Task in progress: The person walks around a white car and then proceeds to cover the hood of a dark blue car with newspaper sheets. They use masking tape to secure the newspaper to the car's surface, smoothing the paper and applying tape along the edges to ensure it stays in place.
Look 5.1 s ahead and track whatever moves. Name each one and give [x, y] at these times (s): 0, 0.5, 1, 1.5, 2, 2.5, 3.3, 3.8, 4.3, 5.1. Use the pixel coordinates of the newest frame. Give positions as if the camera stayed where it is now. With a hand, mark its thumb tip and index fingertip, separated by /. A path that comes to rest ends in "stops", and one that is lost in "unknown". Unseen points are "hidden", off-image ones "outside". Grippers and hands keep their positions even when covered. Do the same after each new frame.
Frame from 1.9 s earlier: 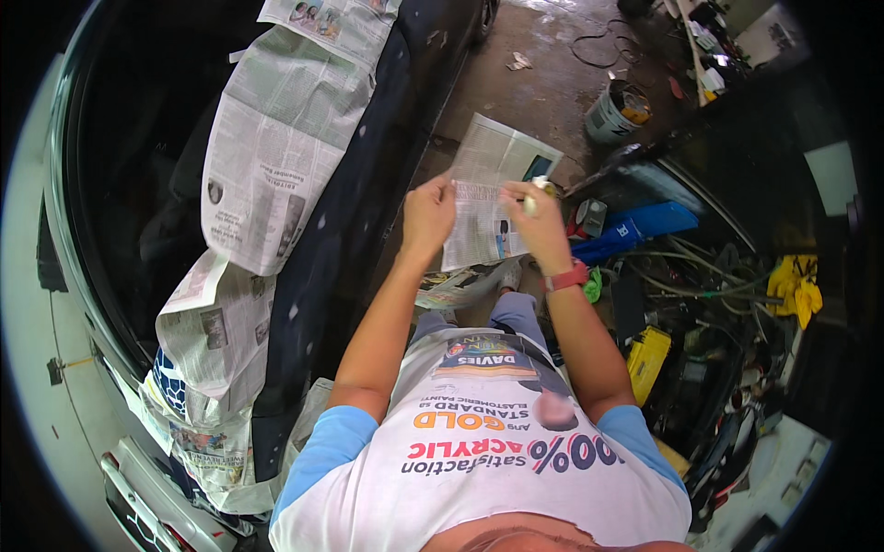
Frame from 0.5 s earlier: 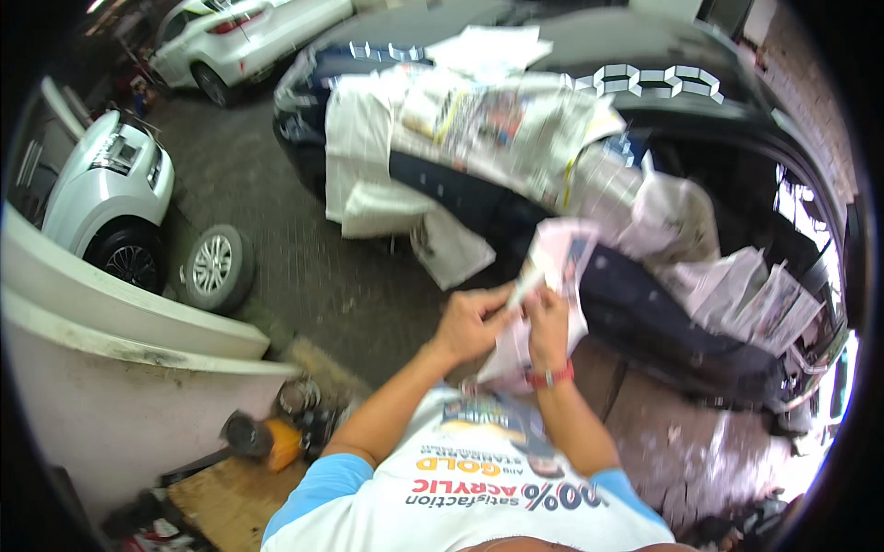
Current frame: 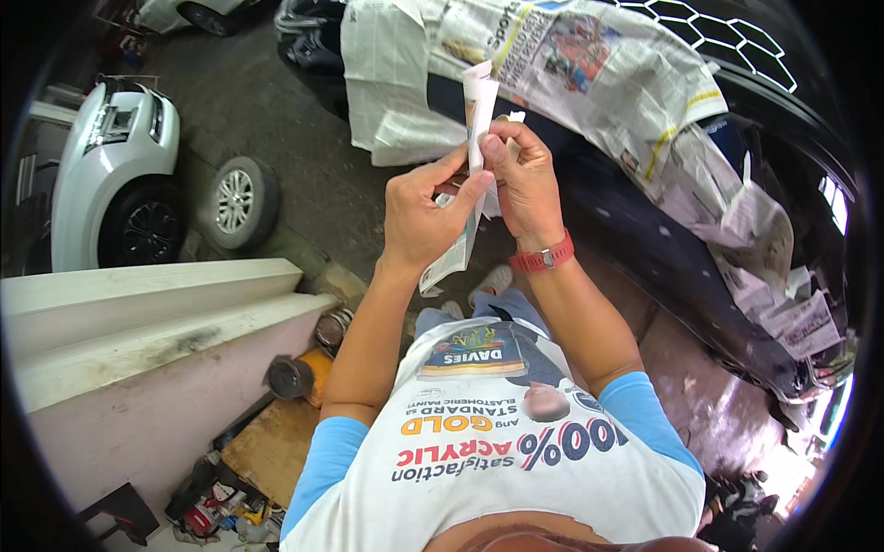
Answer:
newspaper sheet with color photos: [472, 172] [447, 97] [352, 17] [344, 10] [427, 13] outside outside outside outside [697, 340]
newspaper sheet with crossword: hidden hidden [465, 26] [527, 50] [594, 46] outside outside [616, 13] outside [815, 297]
masking tape roll: [511, 128] [481, 86] [570, 50] [689, 25] hidden outside outside outside [733, 49] [749, 328]
left hand: [485, 177]/[473, 140] [444, 104]/[441, 95] [281, 29]/[292, 33] outside outside outside outside outside outside [682, 421]/[785, 318]
right hand: [482, 139]/[478, 128] [445, 80]/[448, 79] [525, 72]/[530, 68] [664, 8]/outside unknown

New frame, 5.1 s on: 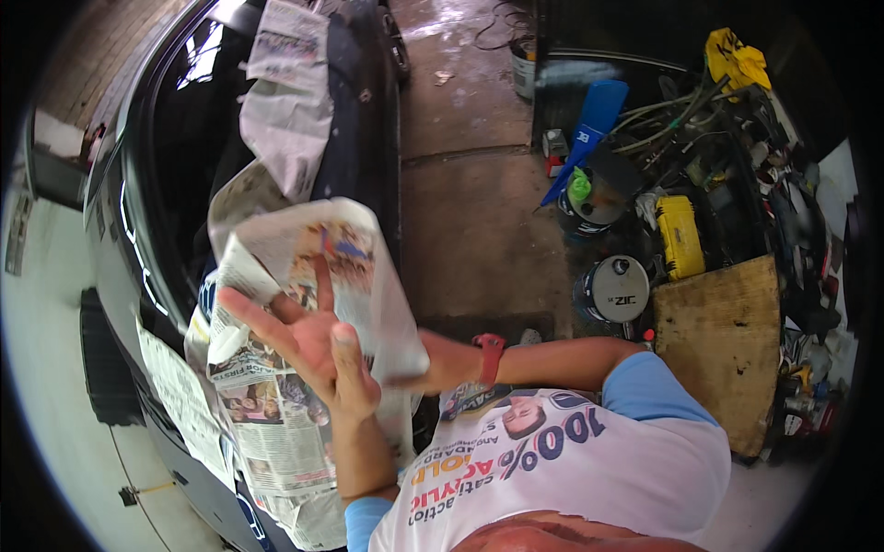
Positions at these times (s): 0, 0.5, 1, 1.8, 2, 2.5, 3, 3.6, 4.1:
newspaper sheet with color photos: [325, 283] [444, 124] [406, 64] [401, 3] outside outside outside outside outside
masking tape roll: [314, 150] [476, 72] [454, 43] outside outside outside outside outside outside
left hand: [344, 330]/[221, 288] [422, 109]/[418, 77] [349, 50]/[346, 34] [391, 3]/[388, 5] outside outside outside outside outside
right hand: [393, 385]/[371, 361] [463, 104]/[453, 95] [445, 56]/[444, 55] [401, 2]/outside outside outside outside outside outside

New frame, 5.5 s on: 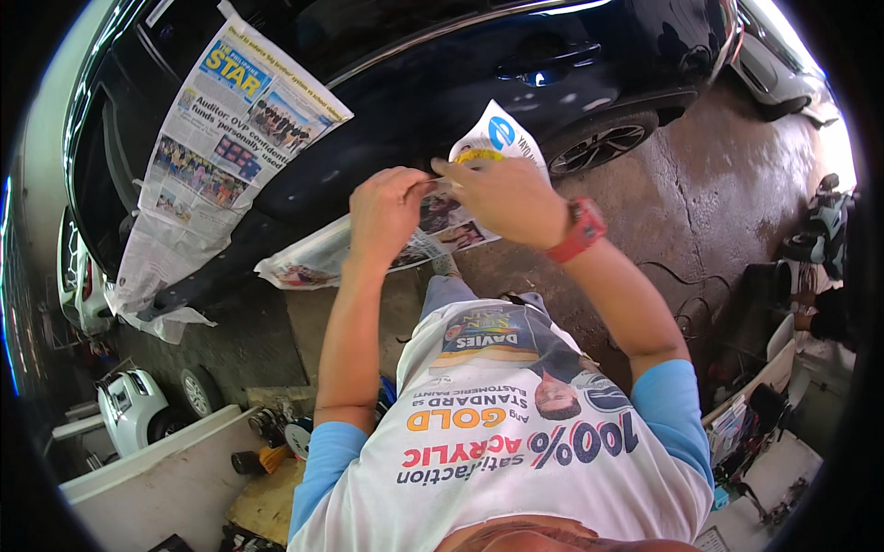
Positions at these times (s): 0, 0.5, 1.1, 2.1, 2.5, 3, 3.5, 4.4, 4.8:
newspaper sheet with color photos: [414, 228] [379, 230] [398, 235] [436, 147] [439, 141] [452, 131] [437, 131] stops
masking tape roll: [478, 163] [507, 158] [602, 212] [563, 80] [569, 85] [567, 80] [568, 87] [558, 113] [562, 115]
left hand: [423, 187]/[425, 177] [401, 201]/[405, 197] [420, 237]/[431, 224] [343, 137]/[335, 138] [334, 144]/[310, 154] [372, 134]/[339, 135] [510, 131]/[495, 92] [502, 125]/[508, 94] [511, 123]/[517, 93]
right hand: [476, 185]/[462, 157] [494, 177]/[488, 162] [590, 207]/[598, 192] [516, 98]/[533, 98] [517, 98]/[534, 98] [518, 96]/[531, 97] [519, 95]/[526, 96] [516, 99]/[521, 111] [520, 97]/[526, 108]

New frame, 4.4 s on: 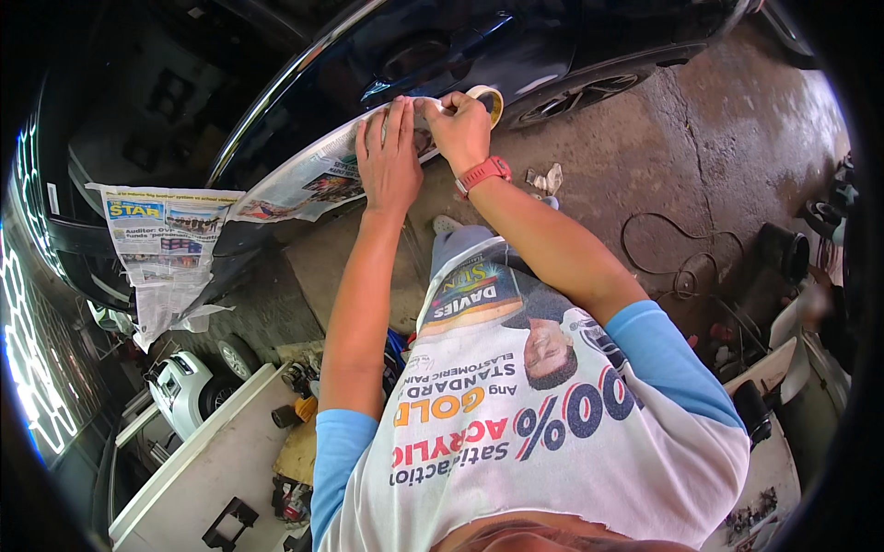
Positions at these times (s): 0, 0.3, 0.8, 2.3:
newspaper sheet with color photos: [329, 172] [327, 175] [333, 177] [333, 209]
masking tape roll: [483, 106] [492, 107] [497, 91] hidden
left hand: [409, 140]/[407, 103] [418, 139]/[417, 101] [432, 136]/[429, 98] [292, 299]/[298, 279]
right hand: [421, 104]/[436, 113] [429, 97]/[443, 104] [442, 94]/[456, 95] [476, 103]/[449, 102]

